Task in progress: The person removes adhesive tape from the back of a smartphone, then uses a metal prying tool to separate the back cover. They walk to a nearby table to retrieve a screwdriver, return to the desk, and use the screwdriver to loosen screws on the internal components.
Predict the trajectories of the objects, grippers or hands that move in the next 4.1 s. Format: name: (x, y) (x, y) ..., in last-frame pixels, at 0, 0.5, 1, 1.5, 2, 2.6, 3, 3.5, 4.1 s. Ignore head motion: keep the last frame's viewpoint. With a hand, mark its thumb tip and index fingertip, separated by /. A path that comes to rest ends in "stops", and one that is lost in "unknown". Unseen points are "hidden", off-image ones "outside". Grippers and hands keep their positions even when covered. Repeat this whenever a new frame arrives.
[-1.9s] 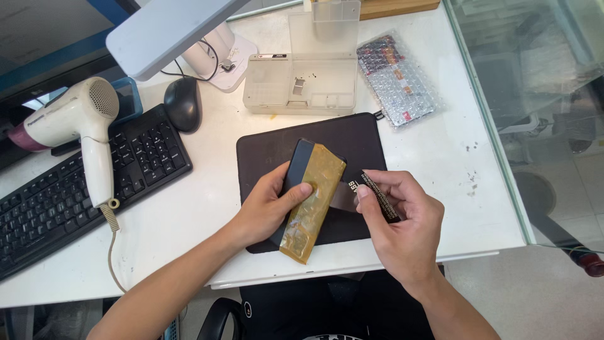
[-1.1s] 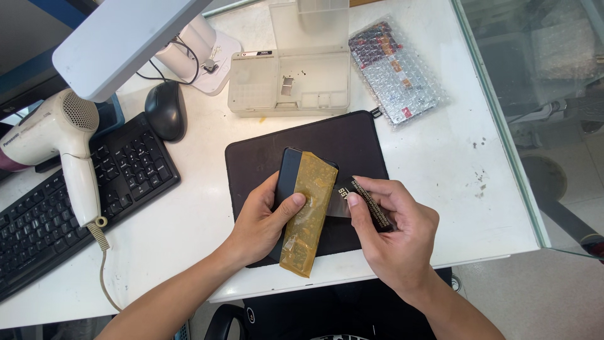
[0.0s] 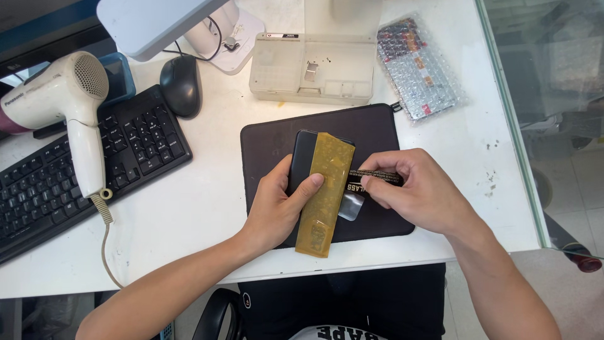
black smartphone: (315, 190) (313, 188) (305, 182) (305, 181) (300, 179) (294, 172) (299, 176) (296, 177) (315, 196)
strip of yellow adhesive tape: (325, 195) (322, 193) (313, 185) (314, 183) (311, 179) (304, 171) (309, 177) (302, 179) (322, 203)
thin black plastic card with gold lettering: (372, 180) (365, 194) (353, 210) (353, 226) (352, 230) (359, 227) (380, 223) (396, 211) (418, 194)
left hand: (321, 177)/(322, 170) (318, 173)/(320, 171) (305, 161)/(312, 162) (305, 162)/(308, 164) (299, 158)/(303, 163) (287, 150)/(298, 150) (295, 152)/(304, 158) (291, 153)/(305, 161) (316, 174)/(327, 168)
right hand: (358, 183)/(356, 191) (349, 192)/(349, 202) (336, 212)/(336, 219) (334, 229)/(338, 238) (337, 231)/(335, 237) (344, 229)/(341, 232) (369, 219)/(364, 226) (498, 290)/(496, 284) (403, 191)/(406, 170)

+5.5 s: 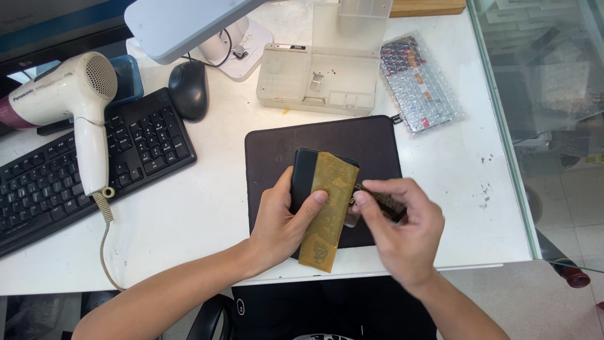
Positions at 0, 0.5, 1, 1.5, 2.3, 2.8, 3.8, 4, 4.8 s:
black smartphone: (320, 208) (323, 216) (321, 222) (320, 230) (311, 192) (295, 174) (305, 198) (305, 197) (303, 209)
strip of yellow adhesive tape: (327, 212) (332, 223) (330, 231) (328, 241) (313, 204) (285, 183) (294, 205) (294, 204) (294, 213)
thin black plastic card with gold lettering: (378, 201) (397, 192) (384, 175) (366, 169) (375, 142) (358, 183) (339, 168) stops
left hand: (325, 192)/(322, 185) (333, 212)/(321, 201) (339, 221)/(327, 208) (343, 230)/(333, 218) (281, 190)/(303, 156) (277, 145)/(279, 125) (292, 168)/(296, 145) (291, 166)/(296, 144) (296, 176)/(301, 156)
right hand: (361, 194)/(366, 185) (382, 190)/(384, 168) (375, 187)/(375, 194) (356, 178)/(365, 193) (368, 152)/(364, 159) (347, 186)/(351, 196) (331, 164)/(335, 173) (334, 164)/(337, 171) (324, 165)/(331, 172)

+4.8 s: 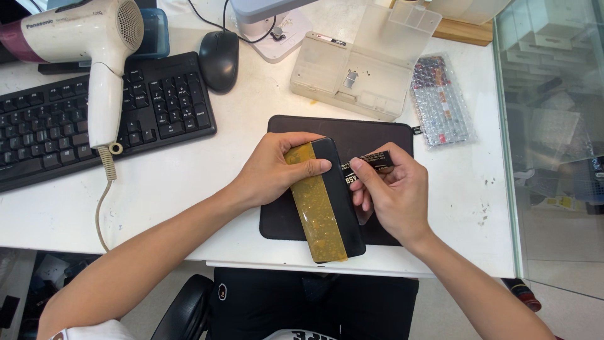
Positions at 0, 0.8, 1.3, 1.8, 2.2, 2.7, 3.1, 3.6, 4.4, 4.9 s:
black smartphone: (327, 200) (304, 193) (304, 196) (303, 206) (303, 209) (311, 205) (313, 200) (316, 198) (302, 186) (293, 174)
strip of yellow adhesive tape: (316, 203) (294, 192) (294, 194) (293, 204) (294, 206) (303, 200) (306, 194) (313, 189) (337, 168) (289, 163)
thin black plastic card with gold lettering: (367, 165) (354, 176) (349, 180) (353, 176) (358, 171) (371, 150) (371, 141) (375, 144) (373, 164) (369, 161)
left hand: (328, 167)/(330, 149) (320, 151)/(313, 139) (320, 155)/(310, 144) (322, 169)/(315, 157) (327, 174)/(319, 161) (334, 176)/(321, 146) (346, 176)/(340, 166) (345, 212)/(341, 132) (334, 203)/(350, 150) (304, 182)/(313, 144)
right hand: (355, 161)/(359, 170) (338, 176)/(338, 185) (334, 176)/(334, 186) (336, 172)/(335, 180) (341, 165)/(340, 174) (353, 155)/(362, 155) (350, 150)/(359, 153) (359, 144)/(363, 147) (357, 163)/(365, 169) (353, 164)/(364, 169)

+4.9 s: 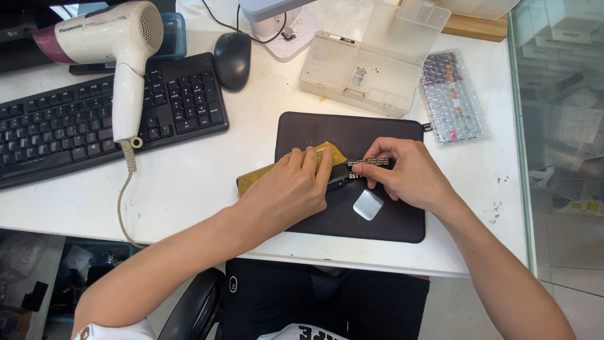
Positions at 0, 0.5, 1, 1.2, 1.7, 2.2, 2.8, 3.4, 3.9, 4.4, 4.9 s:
black smartphone: (294, 181) (295, 177) (298, 168) (300, 170) (302, 180) (302, 183) (283, 186) stops
strip of yellow adhesive tape: (291, 170) (294, 162) (292, 140) (293, 135) (299, 108) (288, 100) (283, 177) (288, 183) (283, 186) (287, 192) (289, 192)
thin black plastic card with gold lettering: (370, 166) (370, 163) (367, 164) (366, 163) (364, 165) (363, 166) (370, 160) (362, 150) stops
left hand: (306, 188)/(313, 151) (300, 166)/(314, 141) (303, 157)/(300, 156) (304, 152)/(298, 151) (312, 142)/(304, 145) (310, 142)/(302, 144) (280, 206)/(294, 167) (298, 222)/(281, 169) (295, 217)/(288, 174) (296, 205)/(294, 181) (287, 207)/(297, 181)
right hand: (354, 169)/(365, 175) (353, 166)/(361, 170) (354, 167)/(362, 171) (353, 168)/(361, 171) (352, 169)/(362, 172) (350, 170)/(361, 174) (355, 158)/(364, 163) (332, 195)/(330, 153) (330, 180)/(326, 165) (335, 188)/(331, 171) (339, 187)/(339, 177)

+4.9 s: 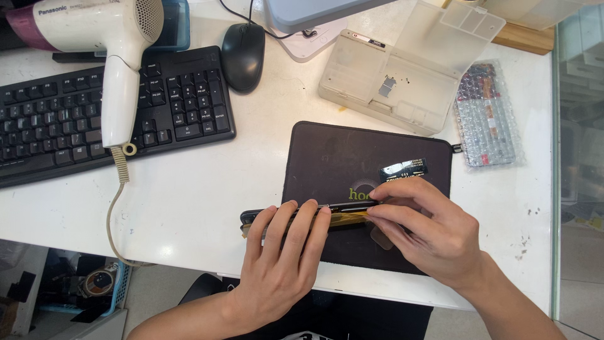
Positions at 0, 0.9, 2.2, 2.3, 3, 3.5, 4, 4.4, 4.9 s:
black smartphone: (307, 215) (306, 214) (306, 200) (306, 199) (309, 200) (315, 200) (315, 199) (311, 196) (314, 213)
strip of yellow adhesive tape: (311, 221) (317, 209) (304, 194) (299, 193) (293, 191) (263, 164) (151, 74) (548, 155) (530, 222)
left hand: (308, 235)/(322, 209) (315, 247)/(314, 190) (314, 243)/(331, 215) (313, 245)/(330, 216) (317, 244)/(334, 216) (323, 242)/(340, 215) (326, 241)/(344, 216) (317, 237)/(339, 204) (328, 247)/(331, 185)
right hand: (369, 217)/(371, 208) (397, 208)/(399, 185) (352, 193)/(355, 179) (345, 189)/(346, 165) (298, 149)/(296, 124) (240, 108)/(242, 87) (133, 22)/(154, 38) (540, 165)/(577, 142) (513, 237)/(552, 242)

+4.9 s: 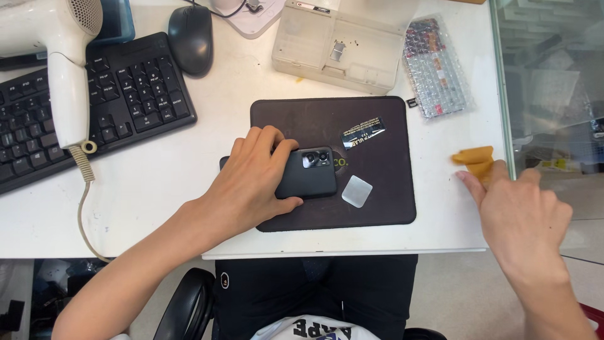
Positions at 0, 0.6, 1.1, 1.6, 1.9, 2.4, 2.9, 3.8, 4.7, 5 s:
black smartphone: (279, 177) (287, 175) (295, 177) (296, 180) (295, 180) (295, 177) (294, 174) stops
flat square metal prying tool: (357, 192) (357, 192) (373, 180) (349, 184) (346, 182) (395, 175) (376, 184) (341, 173) stops
left hand: (296, 208)/(293, 149) (301, 200)/(307, 151) (308, 193)/(315, 158) (298, 185)/(316, 162) (298, 186)/(314, 164) (297, 183)/(314, 163) (294, 182)/(313, 159) (297, 182)/(312, 160) (301, 179)/(314, 156) (303, 182)/(314, 158)
right hand: (468, 182)/(503, 183) (364, 216)/(373, 182) (367, 189)/(377, 181) (348, 182)/(350, 177) (348, 182)/(349, 178) (404, 178)/(406, 165) (374, 182)/(380, 177) (344, 183)/(339, 169) (347, 183)/(342, 168) (345, 179)/(343, 164)

